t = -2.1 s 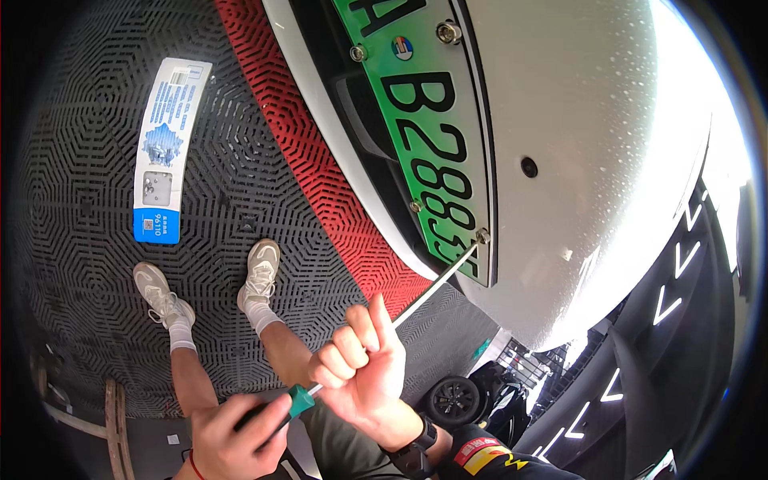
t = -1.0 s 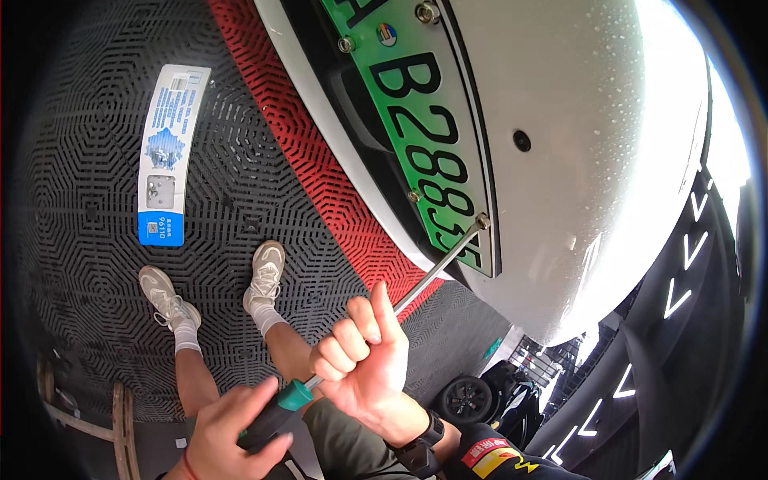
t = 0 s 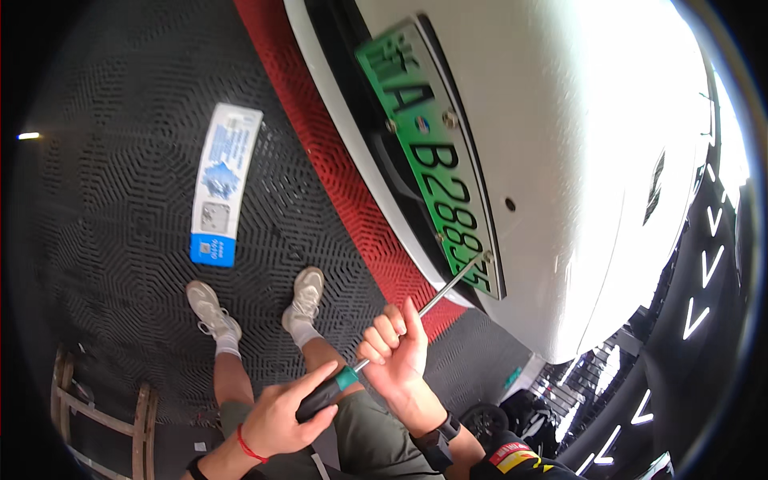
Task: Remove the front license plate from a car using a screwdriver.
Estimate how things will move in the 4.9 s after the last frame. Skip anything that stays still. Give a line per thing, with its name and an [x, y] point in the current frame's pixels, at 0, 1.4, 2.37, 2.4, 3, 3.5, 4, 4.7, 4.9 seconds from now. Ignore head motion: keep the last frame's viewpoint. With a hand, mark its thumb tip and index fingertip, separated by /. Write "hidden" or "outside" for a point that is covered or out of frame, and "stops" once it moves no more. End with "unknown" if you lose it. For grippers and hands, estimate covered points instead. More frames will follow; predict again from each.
green and black screwdriver: [394, 337] [329, 326] [297, 230] [299, 228] [305, 221] [290, 211] [286, 212] [276, 199] [279, 213]
silver license plate screw: [390, 125] [390, 125] [390, 125] [390, 125] [393, 122] [384, 115] [384, 112] stops
left hand: [330, 408]/[335, 370] [486, 269]/[480, 264] [231, 316]/[226, 299] [230, 313]/[228, 299] [215, 285]/[230, 295] [211, 282]/[214, 270] [212, 295]/[219, 259] [200, 277]/[215, 240] [191, 292]/[224, 251]
right hand: [410, 299]/[403, 332] [337, 297]/[334, 318] [319, 192]/[296, 207] [321, 192]/[297, 206] [333, 188]/[304, 197] [328, 179]/[298, 187] [331, 174]/[312, 200] [316, 164]/[306, 197] [314, 170]/[306, 206]

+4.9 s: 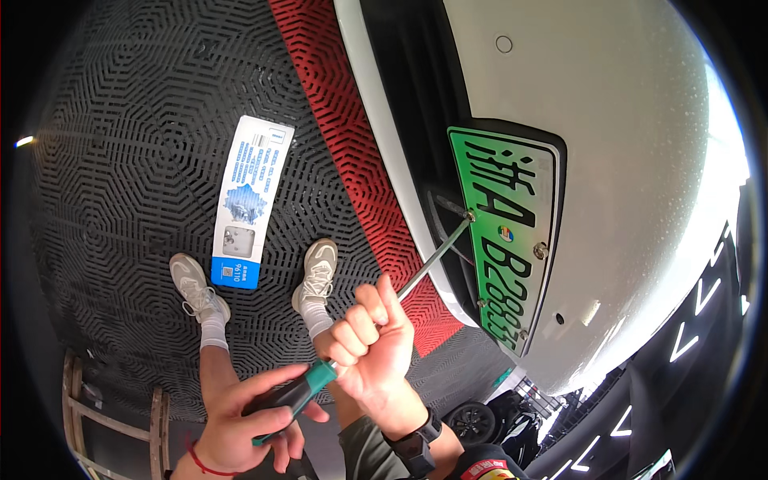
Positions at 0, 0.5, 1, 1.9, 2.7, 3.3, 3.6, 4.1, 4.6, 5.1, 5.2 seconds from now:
left hand: [286, 425]/[302, 371] [290, 407]/[302, 375] [300, 414]/[307, 383] [291, 401]/[300, 372] [281, 418]/[296, 372] [297, 406]/[294, 353] [298, 421]/[307, 369] [299, 398]/[311, 363] [305, 419]/[310, 371] [284, 423]/[301, 369] [282, 423]/[300, 372]
right hand: [389, 277]/[385, 324] [381, 276]/[371, 324] [379, 286]/[371, 332] [380, 287]/[369, 323] [377, 286]/[367, 329] [384, 281]/[371, 324] [379, 285]/[373, 331] [384, 277]/[373, 316] [385, 287]/[376, 327] stops

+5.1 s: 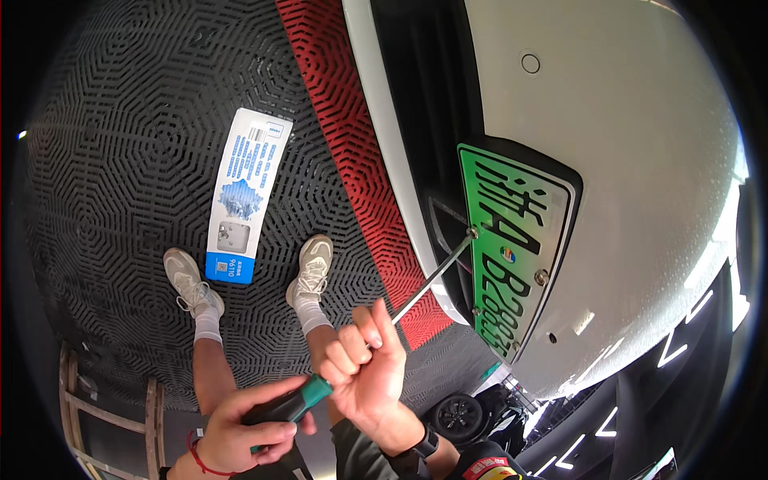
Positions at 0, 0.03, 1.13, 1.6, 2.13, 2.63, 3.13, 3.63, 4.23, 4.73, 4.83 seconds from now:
green and black screwdriver: [364, 348] [362, 344] [398, 353] [380, 355] [358, 357] [416, 322] [392, 357] [396, 323] [370, 335] [393, 309] [389, 310]
left hand: [283, 436]/[299, 384] [281, 436]/[298, 386] [298, 431]/[300, 383] [291, 411]/[302, 380] [296, 426]/[304, 381] [283, 415]/[297, 393] [306, 436]/[309, 389] [306, 425]/[311, 392] [299, 417]/[303, 385] [311, 431]/[311, 401] [309, 432]/[311, 407]
right hand: [382, 301]/[375, 345] [380, 301]/[372, 346] [399, 300]/[374, 343] [383, 294]/[366, 330] [395, 295]/[378, 333] [376, 291]/[366, 335] [384, 308]/[375, 344] [380, 300]/[373, 339] [380, 292]/[373, 338] [379, 312]/[379, 354] [376, 313]/[377, 354]

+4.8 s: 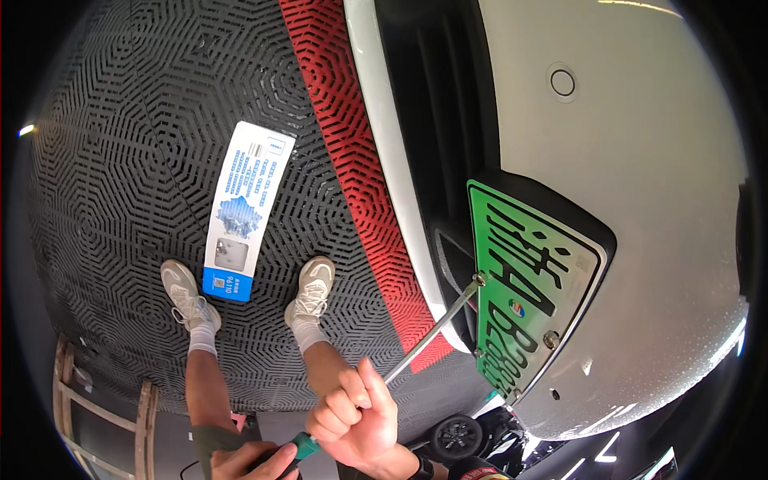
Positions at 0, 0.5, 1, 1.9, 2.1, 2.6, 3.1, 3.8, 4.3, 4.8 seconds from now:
green and black screwdriver: [364, 397] [354, 433] [370, 415] [130, 272] [108, 249] [133, 217] [112, 220] stops
left hand: [291, 469]/[293, 448] [299, 476]/[314, 429] outside/[311, 446] [147, 313]/[138, 297] [127, 280]/[111, 272] [159, 260]/[142, 248] [220, 255]/[222, 241] [221, 254]/[219, 251] [221, 253]/[218, 248] [228, 248]/[223, 246]
right hand: [370, 359]/[366, 403] [391, 347]/[383, 394] [387, 359]/[378, 405] [500, 281]/[480, 261] [495, 279]/[479, 261] [410, 304]/[395, 325] [280, 343]/[281, 362] [283, 328]/[282, 347] stops

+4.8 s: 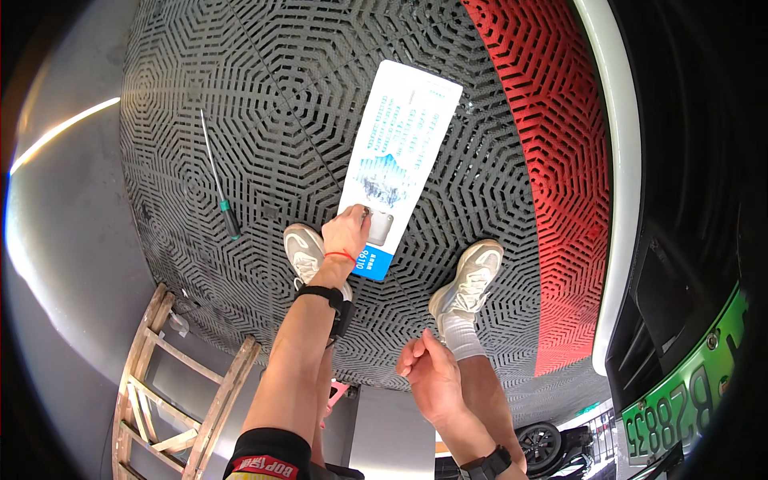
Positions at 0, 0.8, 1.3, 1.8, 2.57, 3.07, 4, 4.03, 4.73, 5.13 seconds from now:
small silver screw cap: hidden hidden hidden hidden [440, 383] outside hidden hidden hidden hidden
left hand: [368, 217]/[361, 213] [364, 229]/[358, 220] [370, 222]/[363, 216] [388, 213]/[379, 210] [427, 367]/[435, 350] [450, 443]/[501, 427] unknown
right hand: [431, 331]/[422, 355] [437, 329]/[424, 346] [441, 329]/[428, 343] [444, 328]/[430, 343] [477, 328]/[428, 310] [538, 372]/[462, 368] [642, 385]/[635, 388] [645, 385]/[639, 387] [660, 393]/[655, 394] [649, 405]/[619, 422]

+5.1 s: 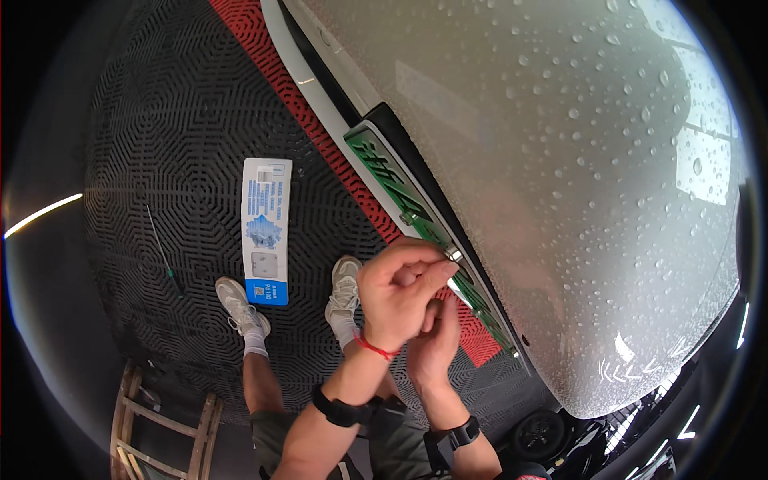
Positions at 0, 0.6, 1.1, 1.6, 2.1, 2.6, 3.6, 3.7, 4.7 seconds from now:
small silver screw cap: hidden hidden hidden [383, 310] [372, 307] [401, 293] [412, 227] [413, 226] [422, 230]
left hand: [448, 266]/[438, 260] [439, 257]/[409, 251] [444, 247]/[412, 248] [375, 324]/[374, 295] [366, 312]/[367, 296] [389, 302]/[391, 290] [413, 234]/[403, 221] [414, 235]/[405, 222] [413, 235]/[404, 234]
right hand: [450, 300]/[422, 319] [435, 280]/[419, 274] [452, 254]/[429, 262] [411, 300]/[399, 271] [386, 297]/[384, 265] [415, 279]/[420, 249] [427, 278]/[424, 263] [430, 277]/[425, 263] [417, 237]/[393, 225]

